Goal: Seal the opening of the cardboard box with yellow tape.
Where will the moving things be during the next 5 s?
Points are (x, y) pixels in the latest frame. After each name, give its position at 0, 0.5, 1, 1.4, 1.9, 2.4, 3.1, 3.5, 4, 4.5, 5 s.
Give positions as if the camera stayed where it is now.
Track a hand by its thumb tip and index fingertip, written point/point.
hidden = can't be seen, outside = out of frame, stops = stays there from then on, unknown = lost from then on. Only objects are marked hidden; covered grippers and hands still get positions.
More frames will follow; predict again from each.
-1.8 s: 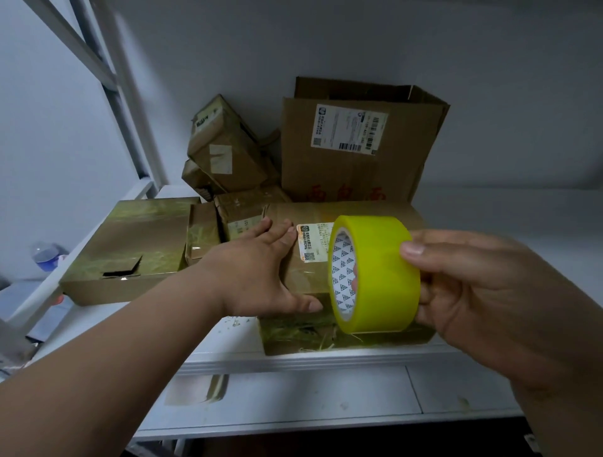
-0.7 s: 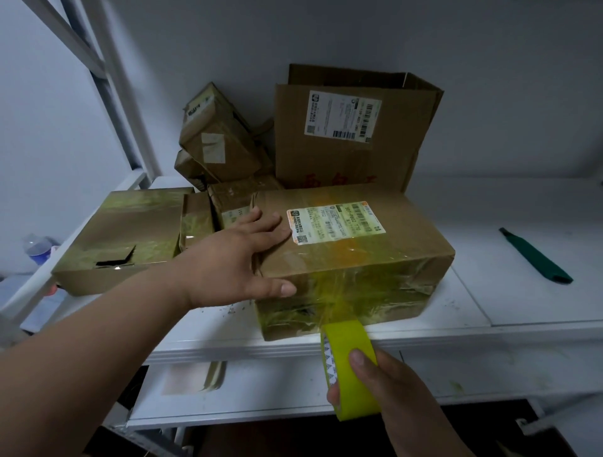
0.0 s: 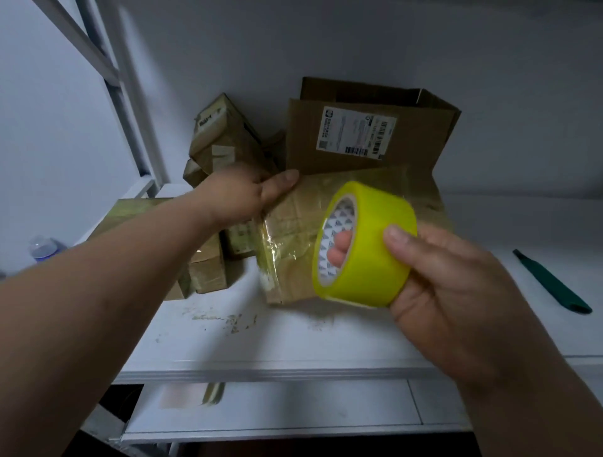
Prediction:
yellow tape roll: (365, 245) (350, 204) (361, 245) (368, 352) (341, 335) stops
large taped cardboard box: (339, 234) (329, 258) (323, 250) (346, 251) (349, 252) (350, 251) (350, 248) (344, 250) (342, 252) (342, 253) (350, 249)
left hand: (306, 171)/(268, 207) (303, 210)/(299, 180) (297, 263)/(296, 192) (301, 263)/(298, 193) (313, 271)/(349, 199) (327, 264)/(350, 211) (349, 236)/(337, 215) (335, 263)/(333, 204) (327, 207)/(321, 189) (309, 205)/(311, 180) (319, 254)/(314, 202)
right hand: (391, 236)/(348, 222) (388, 168)/(348, 173) (354, 218)/(342, 216) (393, 373)/(353, 309) (343, 342)/(329, 313) (371, 265)/(374, 227) (335, 237)/(329, 214) (332, 221)/(324, 198) (310, 212)/(309, 183) (324, 210)/(333, 187) (337, 223)/(330, 209)

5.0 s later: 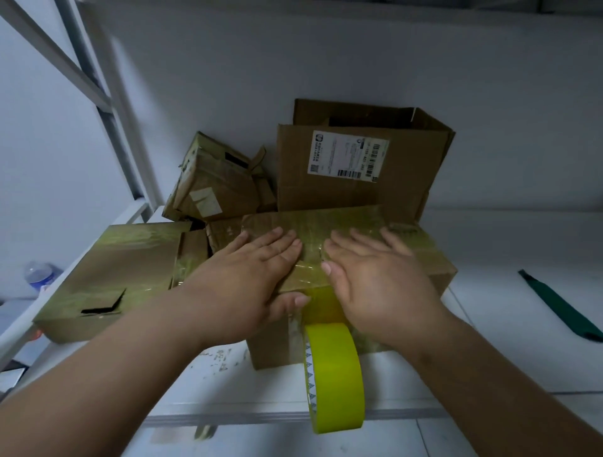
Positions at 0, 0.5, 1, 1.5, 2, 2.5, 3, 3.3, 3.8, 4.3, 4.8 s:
green utility knife: (562, 307) (562, 307) (562, 307) (562, 307) (562, 307) (552, 295) (553, 260) (472, 293) (400, 328) (394, 326) (392, 321)
left hand: (304, 295)/(303, 232) (304, 295)/(290, 255) (322, 302)/(286, 272) (313, 300)/(289, 263) (492, 292)/(471, 225) (587, 318)/(567, 276) (596, 339)/(573, 291) (449, 368)/(422, 333) (316, 340)/(302, 329) (323, 341)/(319, 322) (323, 341)/(323, 328)
right hand: (324, 259)/(320, 239) (337, 289)/(328, 254) (333, 288)/(328, 254) (360, 293)/(346, 252) (501, 267)/(479, 245) (549, 313)/(561, 304) (565, 283)/(572, 245) (471, 319)/(474, 283) (415, 334)/(383, 304) (402, 324)/(365, 295) (393, 313)/(357, 286)

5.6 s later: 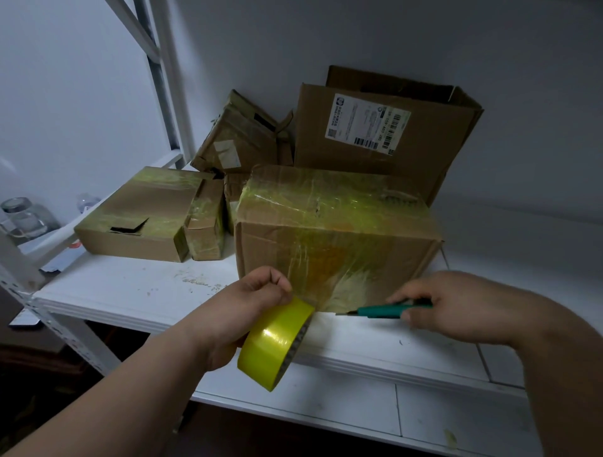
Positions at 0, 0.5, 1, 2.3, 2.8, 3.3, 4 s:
yellow tape roll: (276, 343) (284, 349) (295, 349) (281, 342) (277, 344) (268, 338) (273, 313)
green utility knife: (388, 310) (389, 331) (409, 335) stops
left hand: (292, 296)/(295, 291) (293, 297)/(296, 298) (297, 297)/(301, 305) (285, 280)/(287, 286) (283, 288)/(288, 277) (267, 295)/(269, 302) (283, 277)/(276, 286)
right hand: (394, 309)/(377, 300) (405, 343)/(385, 321) (324, 318)/(315, 301) (306, 294)/(318, 288) (292, 303)/(288, 305) (316, 265)/(321, 228) (290, 245)/(332, 209)

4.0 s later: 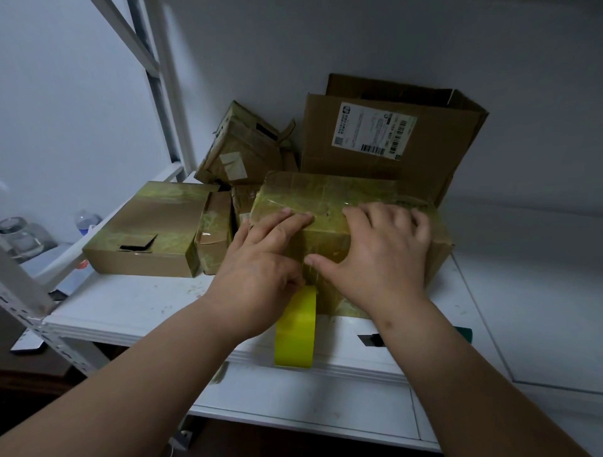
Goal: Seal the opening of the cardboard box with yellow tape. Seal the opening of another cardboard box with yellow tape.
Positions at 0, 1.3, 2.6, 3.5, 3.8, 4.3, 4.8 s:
yellow tape roll: (295, 326) (411, 319) (420, 256) hidden hidden (510, 250) (510, 250)
large taped cardboard box: (347, 241) (516, 254) (586, 276) outside outside outside outside
left hand: (306, 289)/(299, 299) (476, 262)/(467, 267) (406, 235)/(404, 208) outside outside outside (537, 245)/(523, 230)
right hand: (310, 256)/(348, 218) outside outside outside outside outside (547, 254)/(536, 238)

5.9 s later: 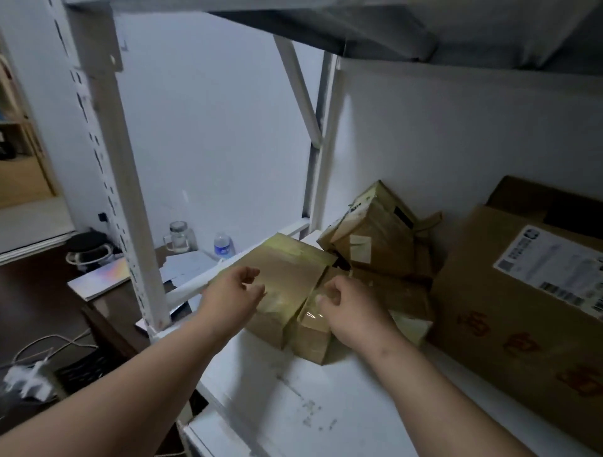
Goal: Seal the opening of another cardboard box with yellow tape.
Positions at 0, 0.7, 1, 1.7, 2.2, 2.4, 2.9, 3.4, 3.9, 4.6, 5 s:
flat cardboard box: (275, 285) (263, 268) (244, 243) (410, 453) outside (388, 449) (385, 436) (393, 441) (398, 444) stops
left hand: (258, 285)/(260, 271) (221, 264)/(231, 243) (196, 218)/(201, 187) (317, 441)/(334, 425) (315, 445)/(334, 439) (321, 447)/(329, 448) outside/(338, 420) outside/(348, 426) outside outside outside
right hand: (318, 294)/(322, 285) (239, 315)/(269, 293) (225, 313)/(245, 284) outside outside outside outside outside outside outside outside

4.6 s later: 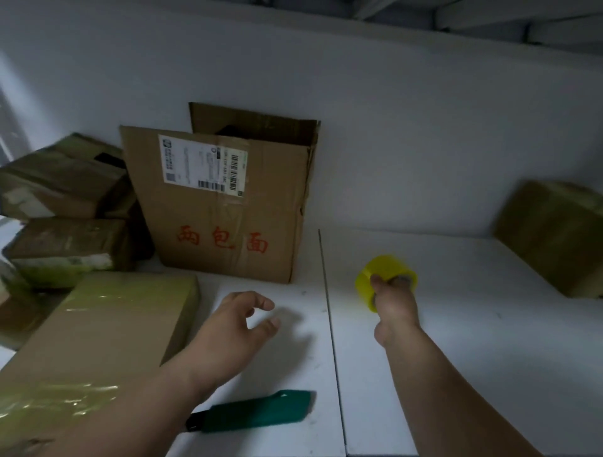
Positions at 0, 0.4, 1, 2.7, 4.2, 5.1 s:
yellow tape roll: (386, 281) (278, 308) outside outside (74, 402) (178, 393)
left hand: (278, 313)/(276, 305) (217, 298)/(216, 286) outside outside outside outside
right hand: (374, 273)/(375, 278) (273, 348)/(255, 319) outside outside (41, 418)/(54, 417) (139, 413)/(162, 413)

